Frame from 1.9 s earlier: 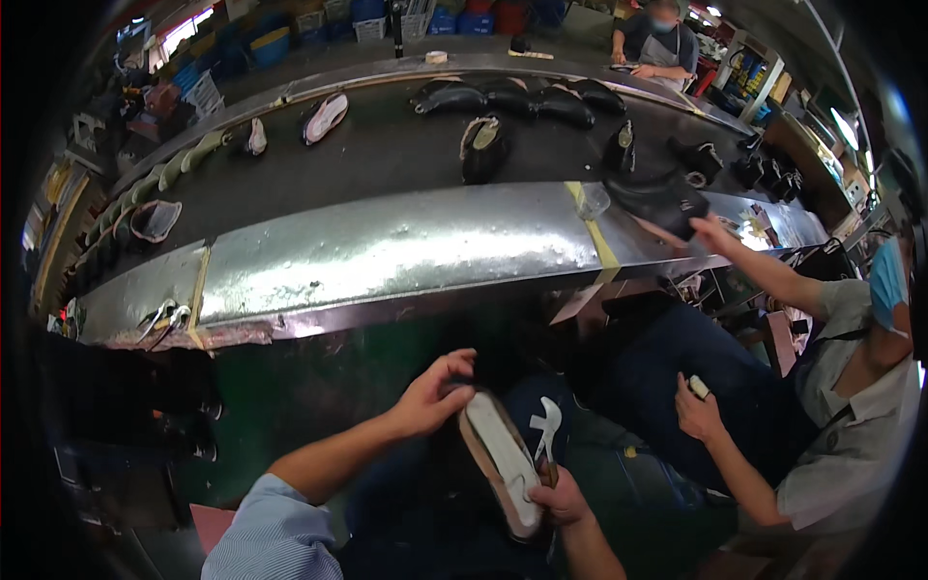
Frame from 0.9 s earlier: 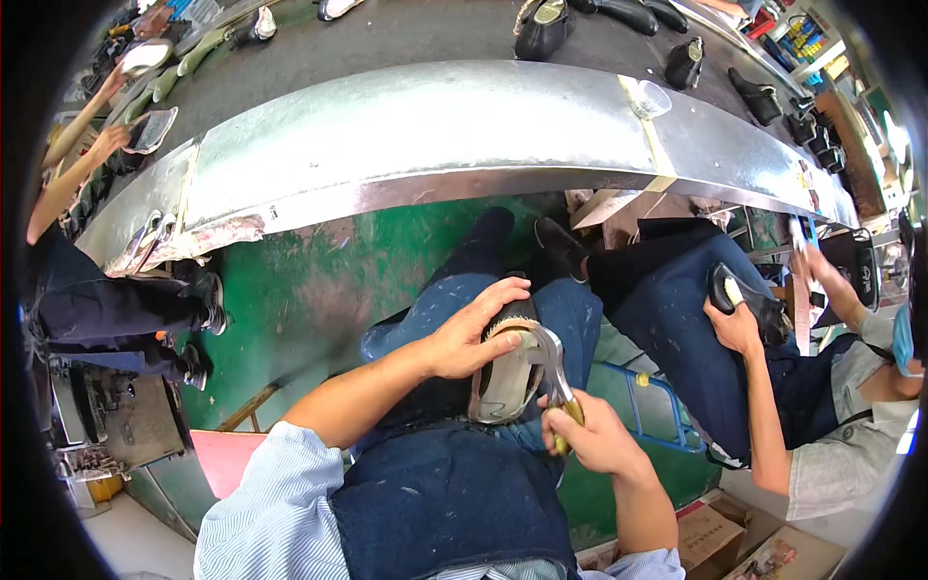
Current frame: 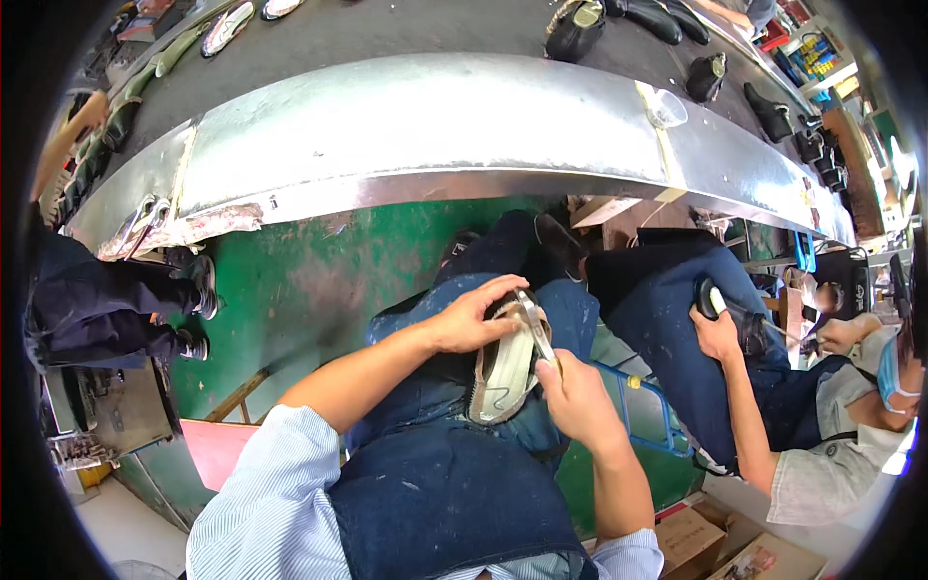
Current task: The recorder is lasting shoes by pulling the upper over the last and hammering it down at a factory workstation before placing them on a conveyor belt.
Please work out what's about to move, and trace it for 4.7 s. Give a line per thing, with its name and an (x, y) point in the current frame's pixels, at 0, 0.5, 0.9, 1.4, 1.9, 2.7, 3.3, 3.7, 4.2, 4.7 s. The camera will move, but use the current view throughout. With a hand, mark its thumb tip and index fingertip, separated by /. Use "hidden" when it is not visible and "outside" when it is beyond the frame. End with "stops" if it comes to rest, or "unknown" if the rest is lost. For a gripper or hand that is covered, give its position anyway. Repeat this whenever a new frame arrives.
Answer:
black ankle boot on a last: (503, 362) (517, 357) (551, 354) (482, 354) (482, 354) (480, 349) (484, 352) (482, 356) (480, 348) (561, 358)
metal lasting pliers: (538, 332) (575, 336) (618, 360) (559, 405) (553, 400) (553, 411) (580, 433) (548, 411) (613, 405) (590, 405)
left hand: (512, 322)/(524, 278) (493, 366)/(508, 324) (505, 393)/(527, 312) (436, 349)/(480, 312) (446, 379)/(481, 326) (490, 395)/(509, 347) (482, 388)/(503, 342) (485, 393)/(505, 348) (411, 319)/(457, 292) (566, 357)/(571, 315)
right hand: (536, 366)/(543, 364) (545, 370)/(553, 353) (580, 388)/(587, 370) (561, 444)/(554, 439) (564, 426)/(545, 433) (554, 443)/(547, 458) (584, 480)/(581, 472) (552, 448)/(553, 452) (607, 438)/(593, 420) (577, 423)/(568, 413)

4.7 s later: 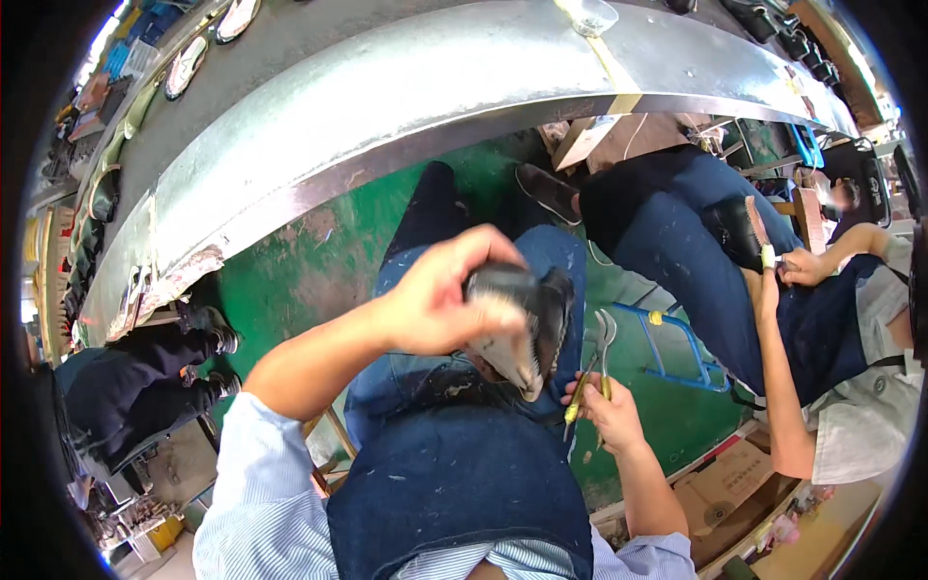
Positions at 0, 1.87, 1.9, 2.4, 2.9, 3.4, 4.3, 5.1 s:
black ankle boot on a last: (515, 326) (532, 325) (530, 324) (535, 328) (525, 311) (523, 311) (520, 310) (514, 304)
metal lasting pliers: (597, 362) (571, 346) (572, 354) (562, 351) (548, 352) (565, 324) (556, 310) (580, 313)
left hand: (517, 325)/(520, 275) (509, 319)/(515, 289) (507, 319)/(513, 289) (512, 324)/(512, 294) (520, 310)/(501, 266) (519, 307)/(500, 257) (517, 317)/(500, 261) (506, 299)/(518, 267)
right hand: (585, 385)/(576, 374) (573, 386)/(573, 362) (575, 394)/(574, 365) (586, 386)/(595, 366) (543, 374)/(547, 360) (573, 357)/(563, 345) (564, 341)/(547, 339) (579, 320)/(562, 329)

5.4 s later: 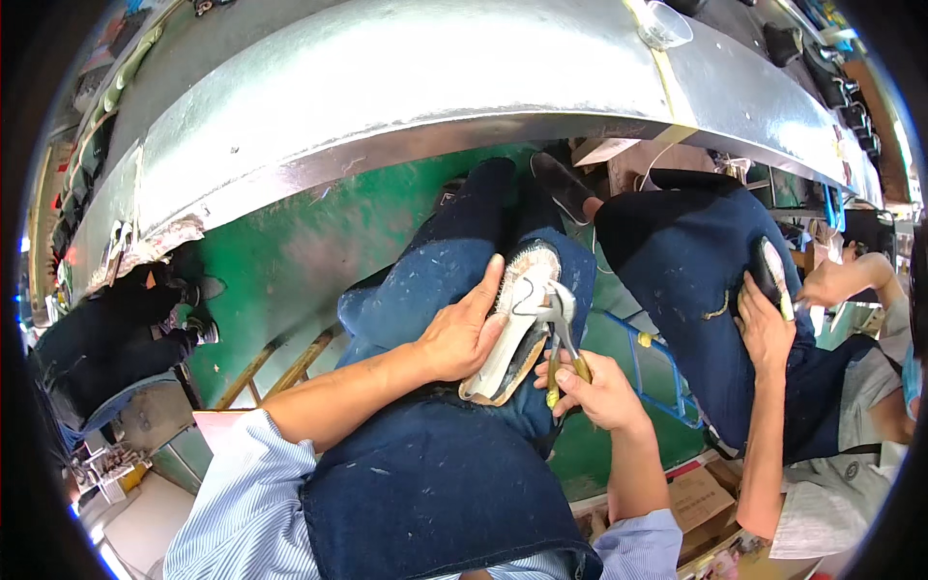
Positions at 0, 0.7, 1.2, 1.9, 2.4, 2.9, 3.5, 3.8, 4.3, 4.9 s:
metal lasting pliers: (561, 338) (552, 322) (545, 319) (546, 344) (586, 285) (565, 287) (532, 328) (538, 332) (523, 355) (571, 389)
left hand: (501, 320)/(504, 265) (508, 320)/(503, 259) (504, 318)/(499, 255) (517, 334)/(536, 282) (516, 326)/(542, 292) (514, 327)/(543, 293) (525, 322)/(505, 267) (503, 347)/(493, 276) (493, 362)/(486, 289) (369, 251)/(478, 265)
right hand: (560, 365)/(548, 357) (552, 350)/(557, 350) (540, 353)/(538, 352) (533, 367)/(538, 362) (574, 322)/(579, 328) (567, 310)/(574, 330) (544, 356)/(559, 346) (542, 359)/(558, 354) (523, 389)/(537, 378) (590, 378)/(563, 378)

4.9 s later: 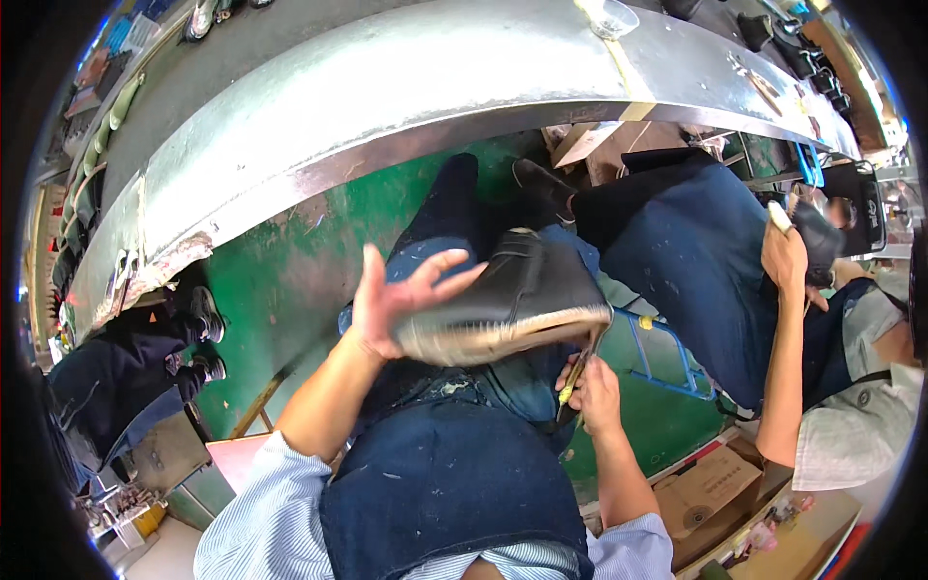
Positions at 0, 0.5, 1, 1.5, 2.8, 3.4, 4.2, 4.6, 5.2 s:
black ankle boot on a last: (508, 302) (511, 313) (507, 322) (519, 310) (513, 313) (508, 319) (506, 315) (492, 286) (513, 257)
metal lasting pliers: (579, 370) (550, 368) (528, 352) (551, 331) (545, 297) (534, 335) (545, 332) (564, 367) (510, 388)
left hand: (373, 245)/(474, 251) (506, 369)/(468, 295) (474, 312)/(487, 304) (493, 308)/(486, 285) (511, 341)/(530, 300) (491, 347)/(474, 311) (490, 357)/(476, 310) (491, 272)/(496, 283) (504, 332)/(497, 250)
right hand: (596, 355)/(570, 361) (564, 395)/(564, 361) (550, 385)/(559, 371) (569, 363)/(575, 323) (545, 321)/(561, 322) (540, 364)/(553, 362) (547, 368)/(553, 365) (557, 396)/(557, 399) (506, 339)/(525, 283)

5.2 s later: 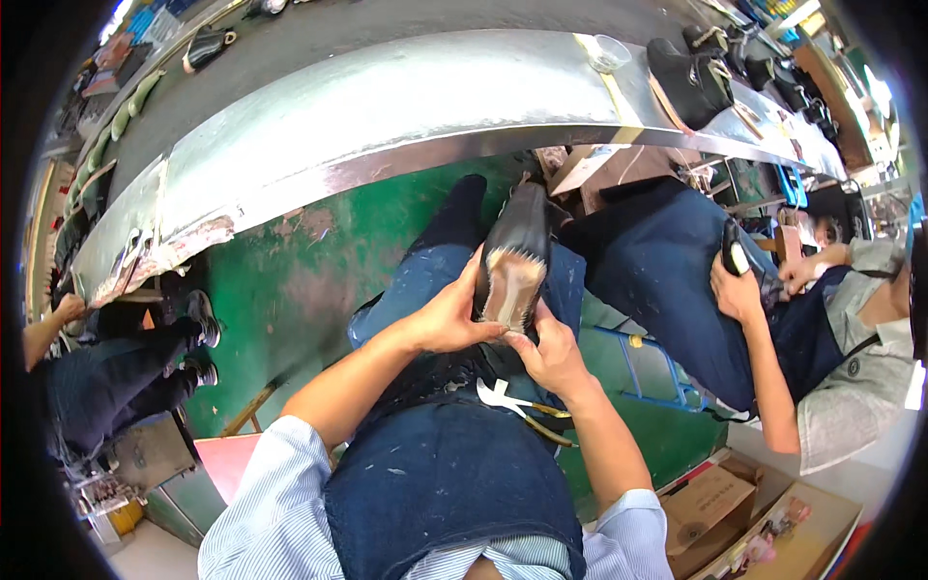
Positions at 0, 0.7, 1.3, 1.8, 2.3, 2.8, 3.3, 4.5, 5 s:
black ankle boot on a last: (513, 264) (508, 335) (311, 145) outside outside stops
metal lasting pliers: (522, 407) (522, 407) (522, 407) (522, 407) (522, 407) (522, 407) (522, 407) (573, 347) (627, 378)
black ankle boot on a last: hidden hidden outside outside outside outside (364, 194) (432, 325) (397, 318)
left hand: (505, 329)/(500, 255) (475, 391)/(470, 297) (223, 175)/(261, 148) (315, 28)/(311, 13) outside outside (357, 282)/(368, 227) (458, 319)/(462, 249) (401, 280)/(406, 237)
right hand: (507, 338)/(525, 287) (512, 369)/(511, 336) (529, 375)/(542, 349) (528, 338)/(536, 318) (539, 284)/(543, 274) (535, 290)/(539, 281) (522, 362)/(527, 350) (566, 386)/(566, 363) (635, 405)/(641, 379)

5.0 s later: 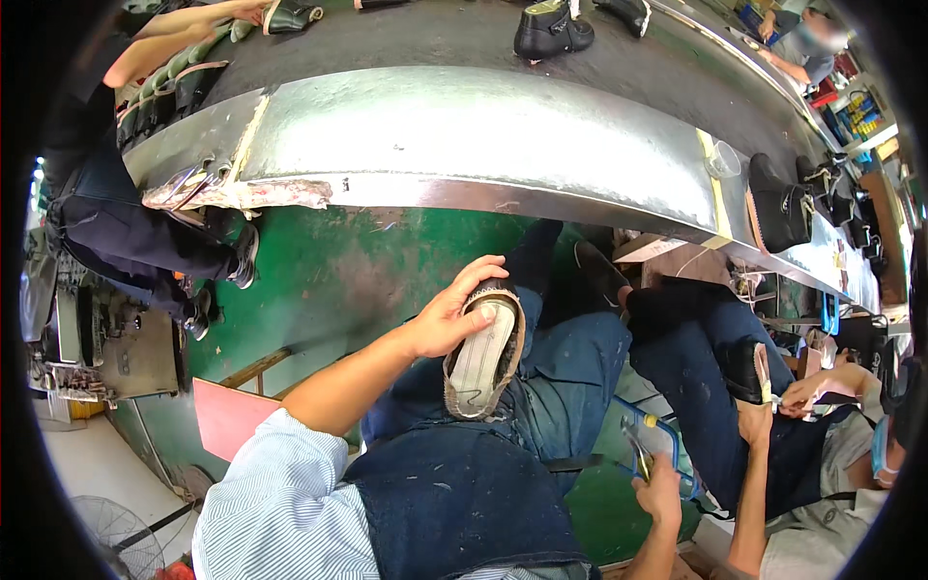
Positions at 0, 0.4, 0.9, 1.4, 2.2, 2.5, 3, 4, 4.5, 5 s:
metal lasting pliers: (639, 454) (553, 373) (530, 347) (547, 368) (584, 339) (597, 374) (571, 417) (577, 396) (579, 414) (592, 391)
black ankle boot on a last: (484, 351) (501, 358) (488, 353) (491, 353) (535, 350) (550, 380) (566, 377) (561, 378) (575, 381) (569, 375)
left hand: (494, 315)/(506, 274) (516, 318)/(529, 282) (498, 311)/(514, 279) (508, 310)/(520, 282) (503, 343)/(520, 328) (521, 387)/(553, 366) (537, 410)/(536, 351) (541, 347)/(556, 363) (559, 353)/(556, 341) (559, 378)/(580, 348)
right hand: (639, 480)/(651, 459) (549, 416)/(539, 401) (524, 378)/(529, 363) (540, 408)/(544, 392) (540, 374)/(552, 364) (560, 405)/(575, 389) (588, 443)/(595, 411) (585, 430)/(594, 424) (582, 447)/(589, 423) (595, 409)/(605, 398)

